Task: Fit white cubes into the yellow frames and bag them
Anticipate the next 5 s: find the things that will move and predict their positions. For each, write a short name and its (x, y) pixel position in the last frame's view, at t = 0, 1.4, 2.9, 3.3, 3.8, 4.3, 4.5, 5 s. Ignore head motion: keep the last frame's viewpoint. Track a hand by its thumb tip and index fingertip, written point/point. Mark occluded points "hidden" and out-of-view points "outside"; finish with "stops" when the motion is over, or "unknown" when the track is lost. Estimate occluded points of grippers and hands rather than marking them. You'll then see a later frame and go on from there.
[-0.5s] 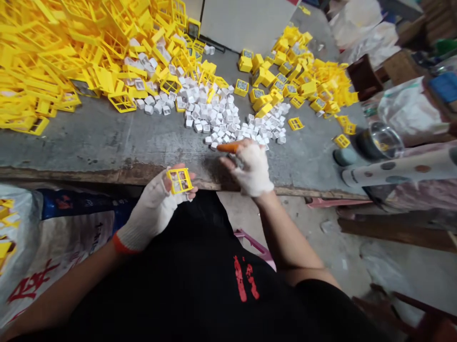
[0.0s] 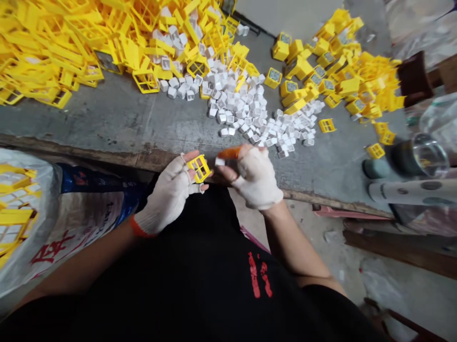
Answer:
yellow four-pane frame: (199, 169) (200, 180) (206, 184) (202, 189) (192, 178) (208, 172) (214, 172) (202, 158)
small white cube: (220, 161) (203, 186) hidden hidden (196, 183) (211, 178) (210, 174) (207, 164)
small white cube: hidden hidden hidden hidden hidden (218, 168) (219, 167) (207, 153)
left hand: (198, 167)/(197, 155) (201, 175)/(199, 167) (203, 178)/(207, 178) (201, 186)/(202, 180) (188, 169)/(190, 168) (208, 166)/(207, 161) (215, 169)/(210, 162) (206, 153)/(202, 153)
right hand: (215, 163)/(214, 159) (210, 187)/(201, 180) (200, 185)/(201, 180) (200, 189)/(200, 181) (228, 134)/(227, 129) (217, 174)/(217, 171) (218, 170)/(217, 169) (269, 116)/(272, 110)

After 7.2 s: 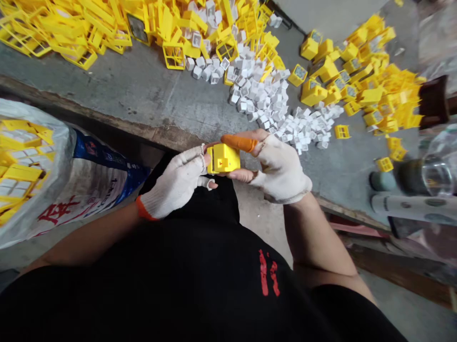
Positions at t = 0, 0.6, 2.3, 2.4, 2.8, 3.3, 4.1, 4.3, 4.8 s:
yellow four-pane frame: hidden hidden (221, 51) (221, 63) (201, 176) (184, 186) (193, 149) (199, 155) (176, 156)
yellow box-shaped housing: (225, 159) (215, 161) hidden hidden hidden hidden hidden hidden hidden
small white cube: hidden hidden hidden hidden hidden hidden (219, 137) (200, 163) (174, 161)
left hand: (218, 153)/(215, 152) (212, 171)/(213, 153) unknown
right hand: (223, 174)/(216, 142) (214, 180)/(212, 149) (230, 58)/(227, 52) (221, 75)/(223, 73) (202, 137)/(197, 124) (226, 117)/(217, 97) (218, 138)/(217, 135) (204, 170)/(198, 167) (212, 131)/(210, 124)

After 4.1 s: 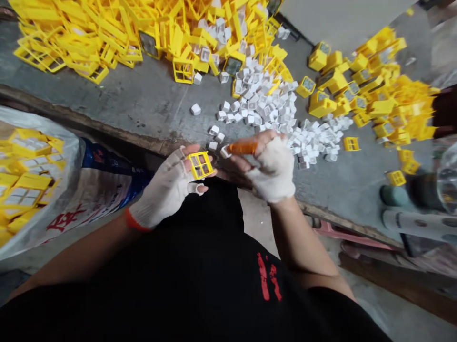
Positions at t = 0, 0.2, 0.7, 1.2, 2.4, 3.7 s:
yellow four-pane frame: (201, 165) (207, 172) (184, 171) (208, 179) (185, 175) (183, 174)
small white cube: (226, 151) (207, 180) (181, 176) (204, 184) (181, 180) (181, 179)
small white cube: hidden hidden (218, 139) (233, 168) (181, 169) (180, 169)
small white cube: (213, 145) (213, 145) (213, 145) (213, 145) (213, 145) (187, 178)
left hand: (196, 157)/(198, 151) (206, 169)/(203, 160) (180, 163)/(179, 159) (206, 167)/(205, 165) (179, 162)/(185, 166) (178, 162)/(182, 162)
right hand: (225, 153)/(223, 149) (212, 187)/(205, 182) (218, 143)/(216, 136) (230, 172)/(230, 162) (215, 151)/(215, 144) (191, 186)/(186, 180)

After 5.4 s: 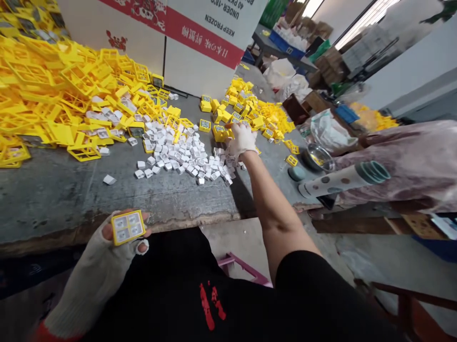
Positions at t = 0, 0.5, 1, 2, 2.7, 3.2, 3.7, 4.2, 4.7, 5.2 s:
yellow four-pane frame: (128, 227) (131, 245) (136, 254) (134, 267) outside hidden hidden hidden hidden hidden
yellow four-pane frame: hidden hidden hidden hidden hidden hidden (86, 214) (61, 269) (67, 263) (91, 260)
yellow box-shaped housing: (221, 133) (184, 195) (141, 251) (92, 325) hidden hidden hidden hidden hidden hidden
small white cube: (123, 234) (125, 254) (132, 262) hidden hidden hidden hidden hidden hidden hidden
small white cube: (120, 223) (125, 241) (129, 250) hidden hidden hidden hidden hidden hidden hidden
small white cube: (109, 180) (109, 180) (109, 180) (109, 180) (109, 180) (109, 180) (109, 180) (109, 180) (109, 180) (90, 265)
left hand: (128, 224)/(128, 215) (130, 240)/(135, 234) (121, 249)/(132, 230) (147, 269)/(135, 246) (133, 291)/(147, 241) unknown
right hand: (227, 140)/(222, 130) (191, 184)/(180, 186) (160, 244)/(148, 208) (137, 299)/(134, 237) outside/(58, 332) (70, 210)/(74, 189) (94, 216)/(104, 210) (124, 184)/(121, 175) (125, 196)/(123, 182) (108, 263)/(114, 253)

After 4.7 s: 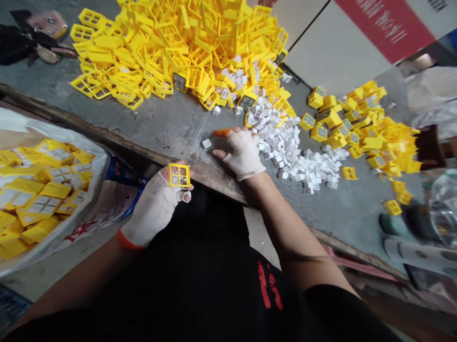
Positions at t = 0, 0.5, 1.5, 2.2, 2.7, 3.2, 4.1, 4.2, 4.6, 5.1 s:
yellow four-pane frame: (179, 176) (203, 183) (223, 204) (215, 181) (218, 186) (213, 184) (223, 170) (224, 171) (226, 171) (232, 189)
yellow box-shaped housing: (307, 122) (307, 122) (307, 122) (307, 122) (307, 122) (307, 122) (307, 122) (307, 122) (312, 109) (258, 173)
small white cube: (206, 143) (209, 185) (231, 208) (220, 188) (226, 192) (220, 190) (233, 176) (234, 176) (238, 174) (240, 196)
small white cube: hidden hidden hidden hidden hidden (229, 160) (219, 174) (220, 174) (223, 175) (227, 193)
left hand: (172, 165)/(181, 164) (202, 174)/(201, 169) (225, 185)/(224, 195) (212, 170)/(217, 174) (217, 176)/(219, 179) (214, 175)/(212, 176) (228, 172)/(223, 163) unknown
right hand: (214, 148)/(214, 136) (209, 191)/(204, 188) (221, 188)/(211, 191) (237, 155)/(232, 154) (247, 161)/(238, 154) (229, 154)/(224, 156) (275, 146)/(271, 135) (307, 121)/(310, 114) (303, 116)/(305, 105) (277, 179)/(268, 165)

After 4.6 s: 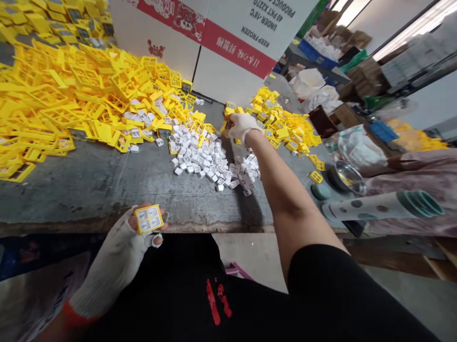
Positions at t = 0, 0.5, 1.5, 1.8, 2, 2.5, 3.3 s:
yellow four-pane frame: (149, 219) (160, 237) (158, 244) (157, 257) (159, 260) (158, 270) (165, 271)
yellow box-shaped housing: (228, 126) (204, 195) (171, 242) (172, 247) (176, 249) (177, 260) (176, 275)
small white cube: (155, 223) (165, 241) hidden hidden hidden hidden hidden
small white cube: (145, 226) (155, 244) hidden hidden hidden hidden hidden
left hand: (148, 214)/(149, 208) (157, 232)/(156, 225) (152, 238)/(159, 228) (160, 248)/(162, 244) (161, 255)/(167, 241) (157, 266)/(165, 238) (161, 267)/(172, 237)
right hand: (223, 134)/(222, 124) (218, 197)/(209, 185) (168, 272)/(159, 233) (170, 273)/(160, 236) (174, 274)/(164, 241) (175, 286)/(161, 256) (173, 298)/(158, 271)

